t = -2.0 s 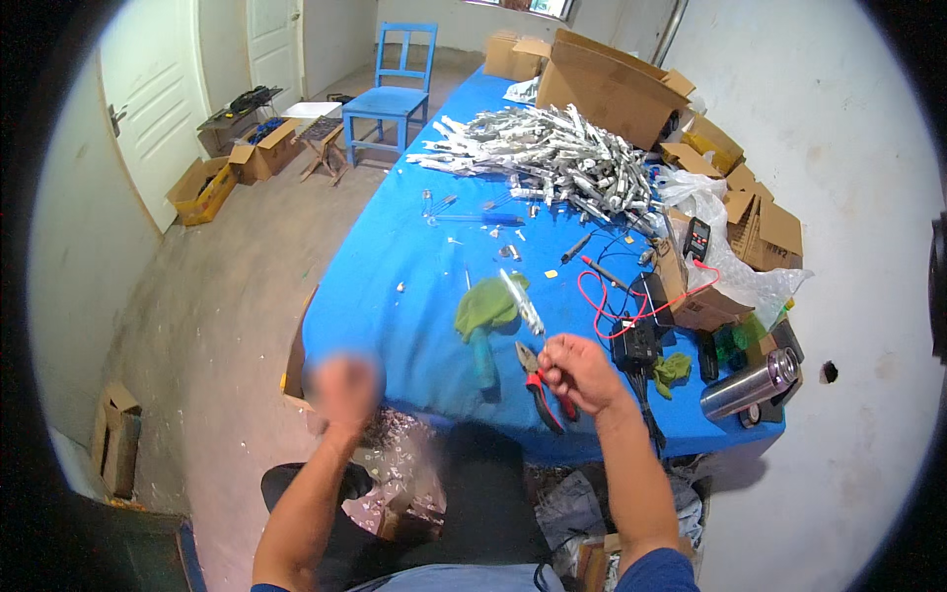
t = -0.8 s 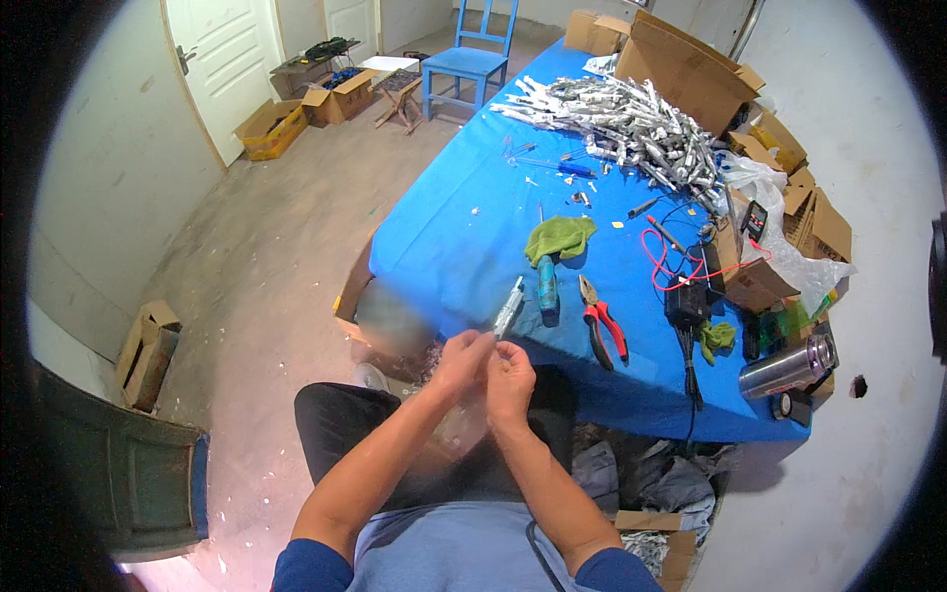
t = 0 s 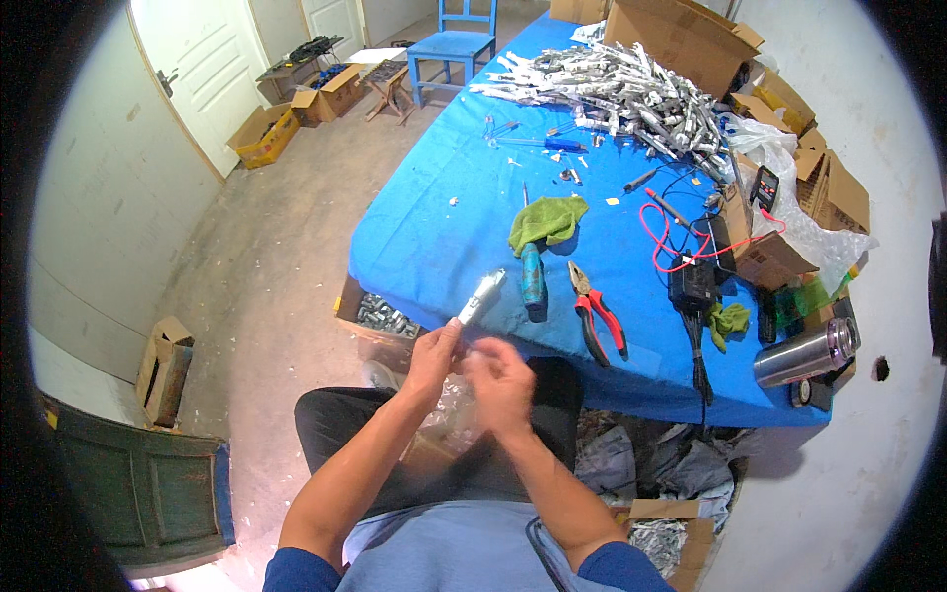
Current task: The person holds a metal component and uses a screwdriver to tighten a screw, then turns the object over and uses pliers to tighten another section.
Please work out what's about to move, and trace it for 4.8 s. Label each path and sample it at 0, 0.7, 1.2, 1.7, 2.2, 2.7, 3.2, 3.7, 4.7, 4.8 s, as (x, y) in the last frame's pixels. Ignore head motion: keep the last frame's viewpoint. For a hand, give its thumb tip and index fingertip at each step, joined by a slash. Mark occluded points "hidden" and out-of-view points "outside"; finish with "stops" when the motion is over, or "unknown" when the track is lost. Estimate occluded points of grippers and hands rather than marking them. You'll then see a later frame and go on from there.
teal-handled screwdriver: (530, 252) (530, 252) (530, 252) (535, 243) (620, 220) (608, 304) (577, 360) (569, 373) stops
larger green cloth: (546, 222) (546, 222) (546, 222) (546, 222) (573, 177) (563, 186) stops
left hand: (455, 320)/(462, 343) (473, 332)/(469, 355) (471, 328)/(469, 355) (469, 321)/(473, 347) (474, 323)/(479, 349) (468, 324)/(468, 351) (467, 319)/(478, 343) stops
right hand: (475, 355)/(484, 341) (581, 336)/(609, 302) (577, 314)/(599, 287) (536, 271)/(547, 241) (642, 254)/(642, 232) (629, 335)/(632, 313) (614, 395)/(609, 365) (607, 399)/(604, 380) stops

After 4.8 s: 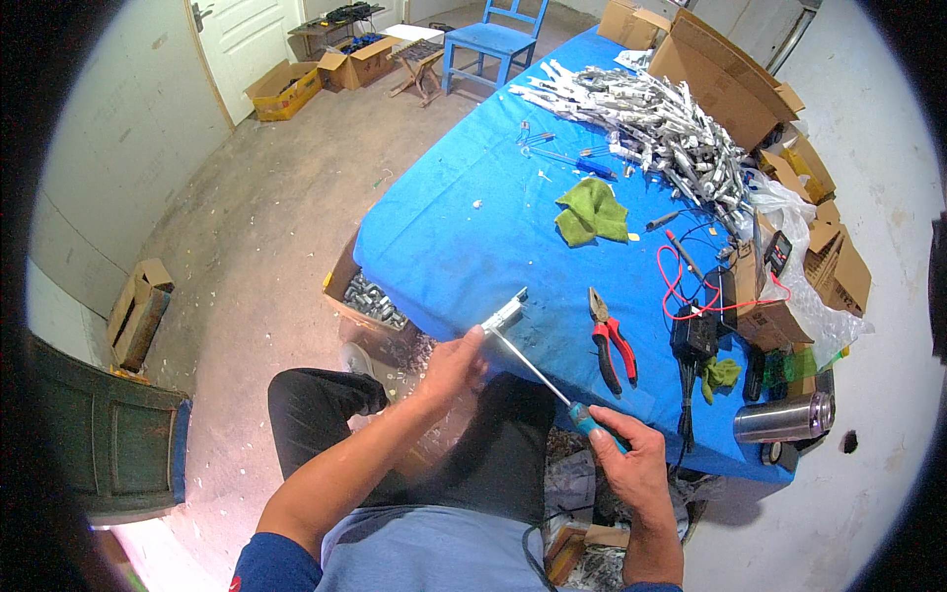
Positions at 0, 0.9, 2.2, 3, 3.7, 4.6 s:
silver metal component: (502, 315) (489, 299) (487, 309) (485, 307) (471, 299) (465, 291)
teal-handled screwdriver: (565, 401) (524, 406) (552, 407) (548, 402) (527, 389) (524, 384)
left hand: (476, 326)/(482, 360) (476, 314)/(475, 359) (471, 325)/(467, 366) (472, 328)/(471, 370) (466, 318)/(465, 364) (459, 304)/(462, 346)
right hand: (594, 435)/(594, 415) (536, 441)/(543, 422) (576, 441)/(579, 422) (571, 437)/(574, 419) (547, 426)/(553, 403) (541, 418)/(542, 392)

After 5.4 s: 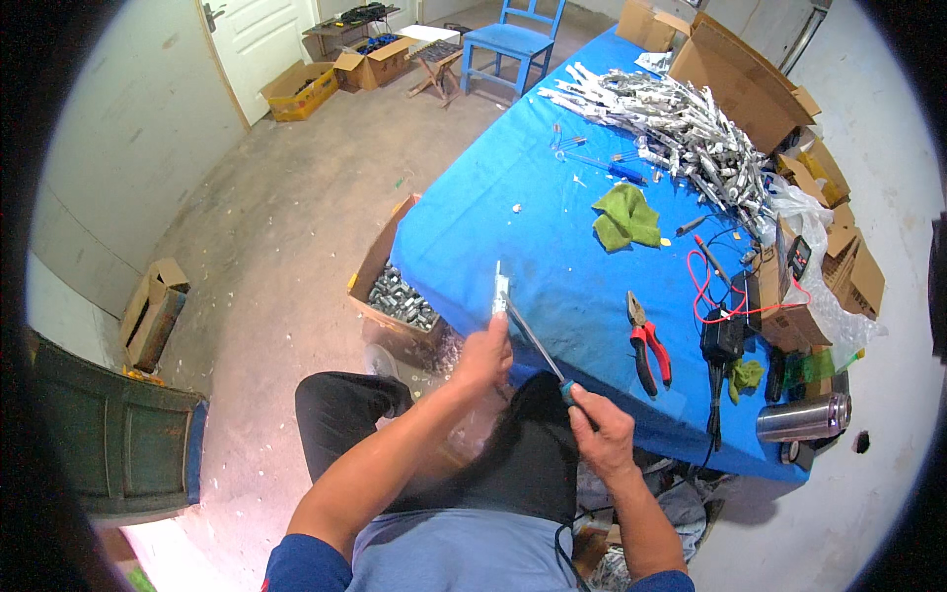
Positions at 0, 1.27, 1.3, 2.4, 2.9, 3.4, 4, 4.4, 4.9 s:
teal-handled screwdriver: (561, 379) (586, 377) (586, 377) (560, 384) (575, 385) (577, 384) (555, 386) stops
left hand: (502, 311)/(496, 353) (497, 312)/(486, 355) (498, 312)/(486, 355) (498, 311)/(492, 354) (498, 317)/(485, 358) (496, 316)/(481, 361) (495, 308)/(484, 353) (475, 305)/(481, 331) (484, 297)/(476, 335)
right hand: (574, 411)/(576, 389) (608, 407)/(606, 384) (609, 408)/(606, 385) (576, 414)/(577, 386) (594, 418)/(595, 393) (599, 414)/(595, 388) (568, 416)/(571, 386) stops

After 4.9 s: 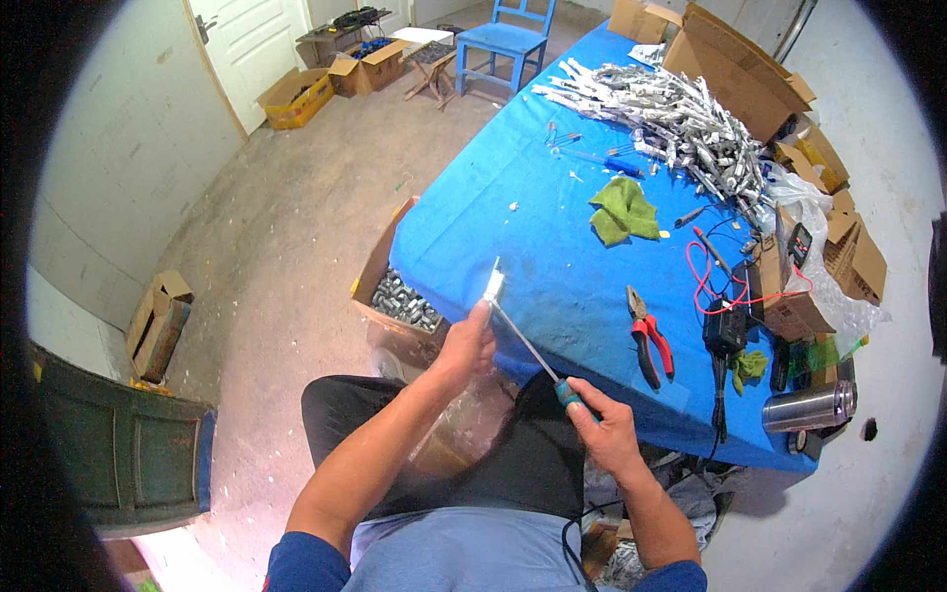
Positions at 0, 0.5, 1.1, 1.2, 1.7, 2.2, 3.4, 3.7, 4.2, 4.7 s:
silver metal component: (493, 289) (506, 305) (505, 304) (504, 303) (496, 291) (493, 294) (487, 290) stops
teal-handled screwdriver: (553, 376) (549, 362) (581, 384) (579, 381) (562, 383) (565, 379) (563, 373) (562, 369) (549, 372) (546, 375)
left hand: (484, 297)/(476, 335) (500, 317)/(490, 355) (492, 314)/(485, 355) (492, 314)/(486, 356) (498, 308)/(483, 348) (487, 308)/(489, 351) (487, 301)/(475, 345) (482, 307)/(488, 349) stops
right hand: (572, 407)/(573, 380) (564, 394)/(568, 367) (604, 412)/(601, 387) (604, 410)/(601, 384) (586, 403)/(576, 386) (583, 408)/(583, 382) (582, 392)/(573, 375) (582, 386)/(575, 369) (571, 395)/(566, 370) (559, 404)/(559, 372)

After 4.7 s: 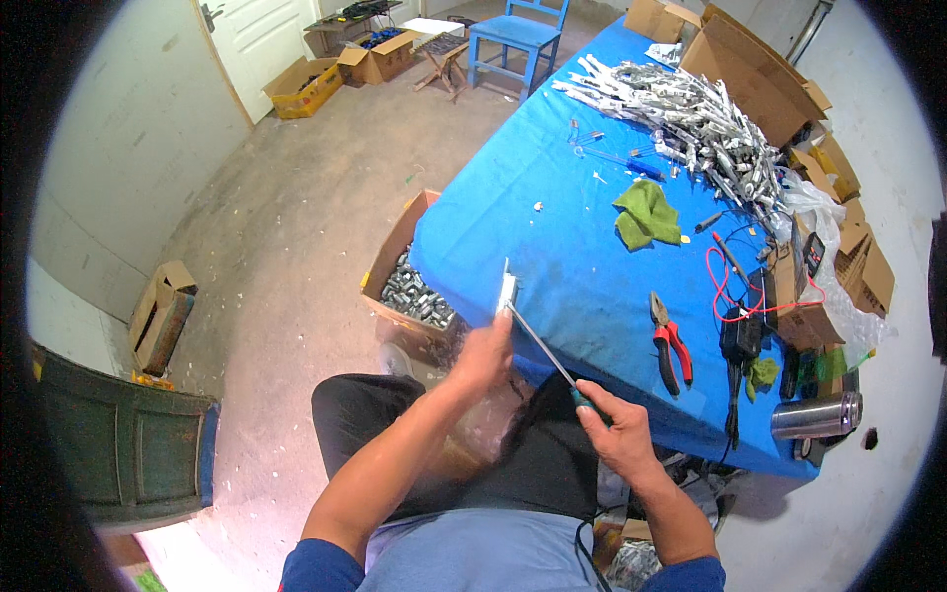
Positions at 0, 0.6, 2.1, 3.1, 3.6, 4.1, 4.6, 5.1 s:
right hand: (582, 410)/(583, 378) (592, 399)/(585, 378) (589, 402)/(589, 373) (587, 397)/(586, 369) (592, 393)/(588, 365) (581, 396)/(573, 379) (588, 406)/(579, 381) (580, 400)/(581, 366)

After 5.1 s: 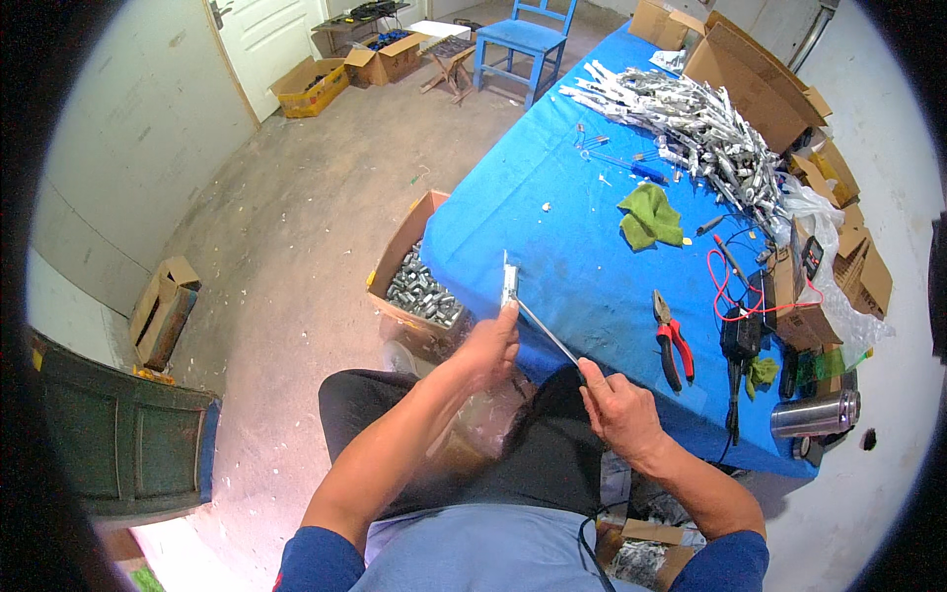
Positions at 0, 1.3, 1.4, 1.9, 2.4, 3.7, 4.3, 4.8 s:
silver metal component: (509, 284) (508, 280) (509, 282) (507, 283) (507, 281) (516, 294) (541, 322) (556, 310)
teal-handled screwdriver: (577, 364) (578, 363) (583, 360) (584, 359) (581, 358) (607, 342) (560, 317) (576, 287)
left hand: (516, 300)/(501, 338) (510, 291)/(503, 328) (513, 293)/(506, 328) (513, 296)/(508, 332) (512, 294)/(507, 329) (513, 304)/(514, 344) (536, 330)/(553, 365) (529, 322)/(543, 365)
right hand: (585, 395)/(586, 362) (586, 388)/(584, 361) (595, 379)/(587, 354) (595, 377)/(589, 354) (591, 379)/(587, 354) (604, 369)/(601, 364) (550, 347)/(549, 336) (571, 327)/(559, 311)

